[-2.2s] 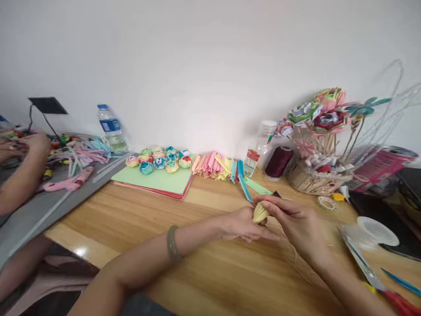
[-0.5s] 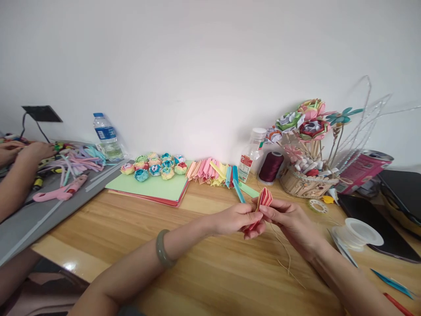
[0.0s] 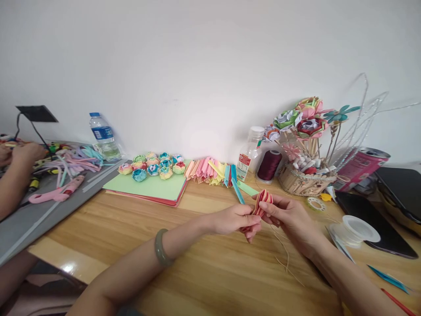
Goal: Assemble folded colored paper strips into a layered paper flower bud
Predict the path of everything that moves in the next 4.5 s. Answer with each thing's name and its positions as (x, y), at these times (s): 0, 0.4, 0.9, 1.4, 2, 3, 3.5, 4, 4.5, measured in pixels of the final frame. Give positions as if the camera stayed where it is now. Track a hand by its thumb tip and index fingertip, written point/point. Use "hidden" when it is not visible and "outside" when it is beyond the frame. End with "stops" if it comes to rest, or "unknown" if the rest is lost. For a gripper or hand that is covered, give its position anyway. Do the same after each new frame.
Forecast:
bundle of folded yellow and red paper strips: (259, 212) (263, 212) (250, 209) (234, 218) (232, 216) (258, 201) (255, 200) (256, 208) (245, 193)
left hand: (269, 217)/(254, 229) (262, 223)/(262, 226) (246, 211)/(249, 210) (234, 221)/(232, 209) (226, 220)/(226, 213) (261, 204)/(267, 205) (263, 201)/(266, 208) (254, 212)/(263, 212) (248, 193)/(246, 193)
right hand: (257, 204)/(256, 209) (267, 196)/(261, 211) (256, 209)/(247, 207) (246, 217)/(240, 217) (247, 221)/(235, 214) (263, 218)/(252, 211) (257, 216)/(250, 209) (261, 224)/(253, 218) (251, 212)/(251, 192)

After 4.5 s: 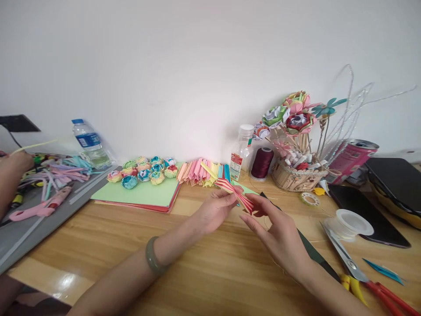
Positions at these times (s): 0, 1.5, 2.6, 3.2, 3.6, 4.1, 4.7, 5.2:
bundle of folded yellow and red paper strips: (236, 195) (246, 202) (243, 201) (241, 202) (247, 223) (236, 228) (241, 219) (241, 205)
left hand: (239, 195)/(237, 195) (249, 198)/(258, 203) (249, 198)/(252, 206) (248, 200)/(252, 206) (246, 211)/(255, 196) (237, 229)/(233, 236) (231, 223)/(233, 228) (245, 202)/(243, 214)
right hand: (243, 214)/(243, 192) (246, 205)/(242, 202) (241, 206)/(239, 200) (239, 206)/(236, 205) (237, 213)/(243, 225) (235, 229)/(238, 242) (238, 222)/(237, 229) (246, 207)/(239, 200)

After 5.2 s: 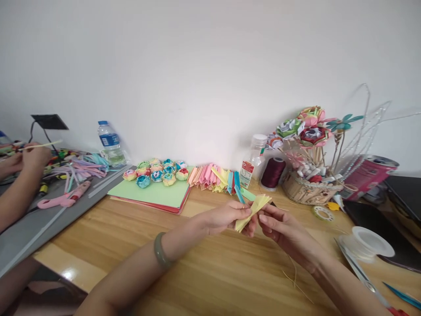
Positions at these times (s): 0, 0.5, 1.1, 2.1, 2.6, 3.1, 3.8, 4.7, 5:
bundle of folded yellow and red paper strips: (253, 212) (260, 226) (262, 218) (260, 228) (258, 227) (257, 227) (258, 228) (258, 227) (258, 219)
left hand: (258, 210)/(254, 222) (262, 223)/(263, 236) (265, 220)/(261, 231) (269, 225)/(271, 243) (268, 227)/(265, 247) (265, 227)/(265, 240) (264, 225)/(264, 234) (269, 225)/(263, 234) (263, 221)/(258, 232)
right hand: (258, 215)/(250, 207) (264, 217)/(260, 221) (265, 214)/(260, 214) (259, 222)/(262, 227) (254, 222)/(259, 229) (257, 220)/(263, 227) (258, 219)/(250, 212) (262, 210)/(261, 212) (260, 212)/(257, 209)

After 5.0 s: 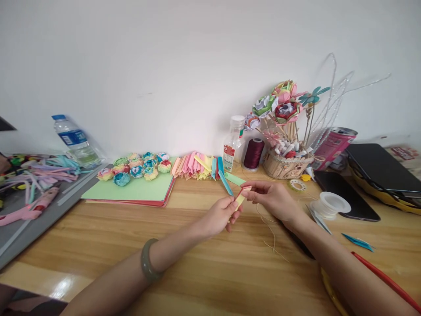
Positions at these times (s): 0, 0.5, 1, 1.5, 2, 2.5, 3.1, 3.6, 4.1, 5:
bundle of folded yellow and red paper strips: (240, 199) (237, 201) (236, 200) (236, 199) (236, 200) (237, 200) (236, 200) (237, 202) (237, 201) (231, 200)
dark green pen-shaped tool: (297, 241) (297, 241) (279, 207) (267, 185) (269, 190) stops
scissors with red and yellow handles: (326, 229) (326, 229) (326, 229) (326, 229) (326, 229) (326, 229) (326, 229) (371, 269) (412, 257) (404, 258)
left hand: (244, 200)/(240, 211) (240, 203)/(238, 213) (238, 204)/(237, 211) (239, 203)/(237, 212) (241, 203)/(238, 212) (241, 203)/(238, 212) (241, 204)/(238, 213) (242, 205)/(237, 213) (242, 205)/(238, 214) (234, 198)/(236, 203)
right hand: (240, 192)/(239, 190) (297, 214)/(300, 221) (287, 216)/(290, 220) (273, 190)/(272, 189) (305, 226)/(305, 234) (344, 143)/(339, 146) (329, 192)/(330, 185) (373, 293)/(372, 272) (392, 249)/(375, 239) (280, 181)/(284, 182)

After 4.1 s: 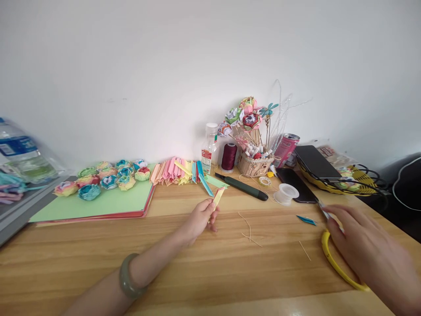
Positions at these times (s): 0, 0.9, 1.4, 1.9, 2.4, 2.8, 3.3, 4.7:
thin yellow twist tie: hidden hidden hidden (247, 164) (236, 210) (236, 210) (236, 210) (225, 185)
left hand: (221, 202)/(218, 211) (214, 196)/(216, 201) stops
right hand: (323, 219)/(314, 213) (251, 178)/(254, 179) (252, 176)/(257, 179) (251, 163)/(247, 161) (247, 170)/(246, 173) (236, 178)/(238, 180) (252, 220)/(252, 225) (227, 185)/(229, 193)

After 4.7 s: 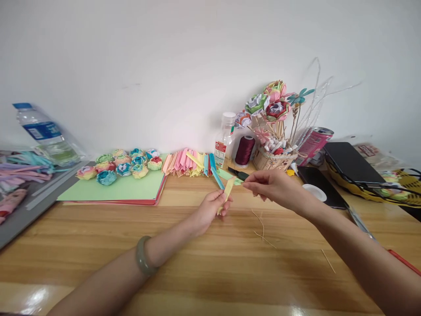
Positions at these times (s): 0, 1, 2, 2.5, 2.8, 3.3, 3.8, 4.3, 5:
bundle of folded yellow and red paper strips: (226, 193) (223, 197) (229, 193) (227, 193) (224, 191) (248, 222) (238, 211) (239, 201) (237, 203)
thin yellow twist tie: (242, 183) (242, 181) (225, 198) (224, 201) (225, 204) (236, 206) (236, 208) (234, 209) (229, 200)
left hand: (231, 193)/(231, 201) (229, 193)/(231, 196) (232, 196)/(235, 197) (228, 190)/(226, 203) (224, 188)/(221, 194) (244, 217)/(239, 218) (240, 204)/(234, 210) (237, 200)/(232, 206) (238, 195)/(231, 201)
right hand: (244, 182)/(245, 191) (247, 178)/(249, 185) (226, 197)/(229, 204) (226, 200)/(229, 206) (230, 206)/(229, 213) (239, 209)/(247, 219) (244, 205)/(245, 211) (241, 212)/(240, 215) (239, 209)/(240, 213)

